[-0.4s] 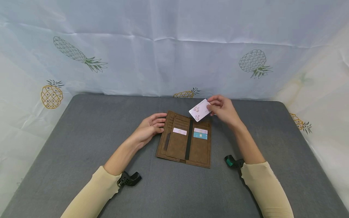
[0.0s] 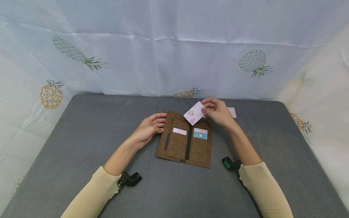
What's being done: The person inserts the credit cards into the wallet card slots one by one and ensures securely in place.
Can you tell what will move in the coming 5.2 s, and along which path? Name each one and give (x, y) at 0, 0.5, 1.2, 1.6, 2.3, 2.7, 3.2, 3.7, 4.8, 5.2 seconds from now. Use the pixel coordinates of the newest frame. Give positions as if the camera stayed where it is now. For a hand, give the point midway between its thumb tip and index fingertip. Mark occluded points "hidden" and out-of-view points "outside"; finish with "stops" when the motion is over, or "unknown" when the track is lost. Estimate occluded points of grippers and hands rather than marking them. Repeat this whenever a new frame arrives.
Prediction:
pink floral card: (195, 113) (189, 117) (186, 120) (185, 122) (184, 125) (183, 127) stops
right hand: (202, 106) (196, 111) (190, 114) (191, 118) (188, 124) (187, 127) (186, 130) (186, 130) (215, 108) (223, 110)

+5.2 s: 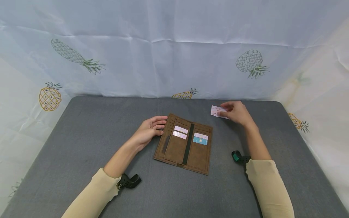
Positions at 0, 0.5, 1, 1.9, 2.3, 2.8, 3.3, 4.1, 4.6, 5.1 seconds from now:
pink floral card: (220, 112) (220, 113) (219, 114) (214, 104) (208, 109) (205, 118) (204, 122) stops
right hand: (221, 110) (222, 114) (222, 112) (221, 100) (214, 102) (208, 110) (205, 115) (206, 117) (206, 118) (205, 121)

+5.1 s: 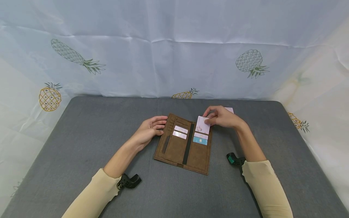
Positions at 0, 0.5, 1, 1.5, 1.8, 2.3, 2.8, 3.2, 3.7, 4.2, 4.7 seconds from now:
pink floral card: (229, 110) (229, 110) (229, 110) (229, 110) (229, 110) (229, 110) (229, 110) (224, 113) (227, 115) (227, 115) (218, 111)
right hand: (205, 121) (204, 126) (204, 128) (203, 128) (204, 126) (210, 116) (221, 108) (227, 112) (229, 116) (228, 115) (221, 108)

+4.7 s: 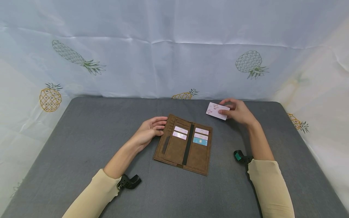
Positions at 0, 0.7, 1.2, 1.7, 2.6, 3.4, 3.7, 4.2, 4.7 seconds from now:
pink floral card: (218, 111) (213, 106) (204, 107) (197, 109) (188, 117) (186, 118) (186, 119) (184, 123) (184, 126)
right hand: (221, 108) (219, 103) (211, 102) (204, 104) (195, 112) (192, 114) (190, 116) (187, 123) (186, 127)

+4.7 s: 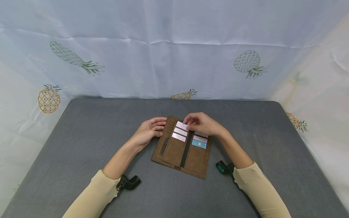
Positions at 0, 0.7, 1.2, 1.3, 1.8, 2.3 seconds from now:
brown leather wallet: (182, 148) (181, 148) (180, 146) (177, 142) (176, 136) (176, 136)
pink floral card: (181, 132) (181, 132) (179, 131) (175, 127) (171, 123) (171, 125)
pink floral card: (201, 134) (201, 134) (199, 132) (196, 129) (191, 122) (191, 122)
pink floral card: (183, 127) (182, 127) (181, 126) (177, 123) (172, 119) (172, 120)
left hand: (164, 127) (163, 126) (161, 126) (157, 124) (154, 122) (154, 123)
right hand: (185, 127) (188, 125) (201, 115) (203, 113) (210, 110) (213, 108)

